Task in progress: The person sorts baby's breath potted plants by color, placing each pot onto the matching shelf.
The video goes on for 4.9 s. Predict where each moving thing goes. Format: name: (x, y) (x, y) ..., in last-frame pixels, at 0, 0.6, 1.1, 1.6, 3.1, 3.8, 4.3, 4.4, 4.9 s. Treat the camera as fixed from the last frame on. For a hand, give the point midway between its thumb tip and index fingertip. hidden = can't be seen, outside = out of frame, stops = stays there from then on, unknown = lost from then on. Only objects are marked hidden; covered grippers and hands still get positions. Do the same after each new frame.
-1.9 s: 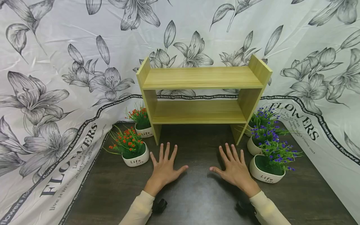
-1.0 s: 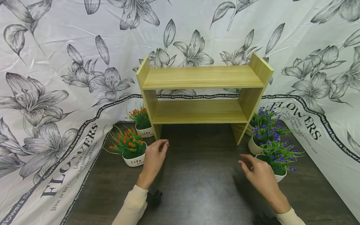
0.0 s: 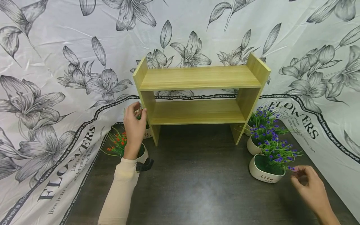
purple baby's breath in white pot: (269, 164) (268, 164) (267, 163) (259, 153) (195, 112) (183, 110) (176, 110) (175, 110) (169, 109)
right hand: (291, 173) (275, 167) (270, 168) (261, 159) (197, 118) (185, 114) (178, 112) (177, 112) (172, 109)

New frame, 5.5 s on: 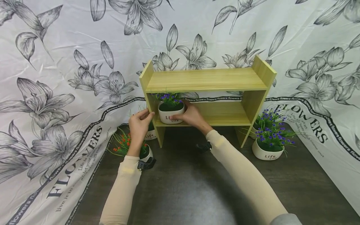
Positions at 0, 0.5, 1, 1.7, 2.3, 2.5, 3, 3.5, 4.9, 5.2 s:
right hand: (173, 108) (171, 107) (170, 107) (182, 108) (208, 115) (220, 116) (250, 126) (281, 138) (289, 151) (285, 149)

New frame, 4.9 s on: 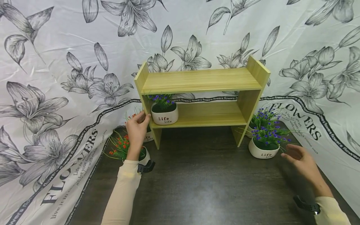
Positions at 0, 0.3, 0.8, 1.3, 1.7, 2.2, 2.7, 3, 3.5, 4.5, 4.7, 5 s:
right hand: (284, 149) (280, 147) (271, 146) (263, 147) (270, 148) (266, 145) (272, 147) (270, 148) (270, 148) (264, 144) stops

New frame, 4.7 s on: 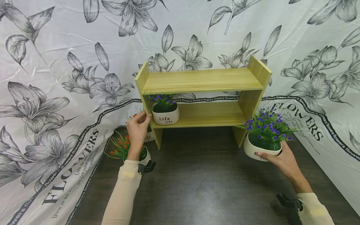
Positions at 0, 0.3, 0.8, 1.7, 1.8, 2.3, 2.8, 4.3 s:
purple baby's breath in white pot: (264, 141) (263, 140) (261, 137) (246, 129) (244, 128) (233, 124) (223, 121) (202, 112)
right hand: (264, 144) (263, 144) (259, 142) (244, 137) (241, 137) (233, 134) (226, 130) (202, 117)

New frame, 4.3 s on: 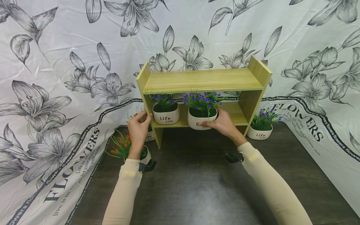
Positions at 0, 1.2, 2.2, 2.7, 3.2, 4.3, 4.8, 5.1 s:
right hand: (202, 117) (201, 106) (202, 105) (202, 105) (213, 106) (260, 120) (285, 125) (289, 128)

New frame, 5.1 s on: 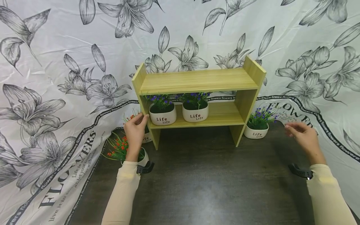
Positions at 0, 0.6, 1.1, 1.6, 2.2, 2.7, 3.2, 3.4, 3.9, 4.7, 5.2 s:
purple baby's breath in white pot: (258, 124) (258, 124) (258, 125) (257, 127) (256, 129) (255, 129) (256, 129) (258, 128) (261, 127) (270, 126) (276, 126)
right hand: (284, 126) (277, 124) (267, 125) (261, 129) (260, 130) (257, 131) (259, 130) (260, 130) (263, 130) (270, 130) (275, 130)

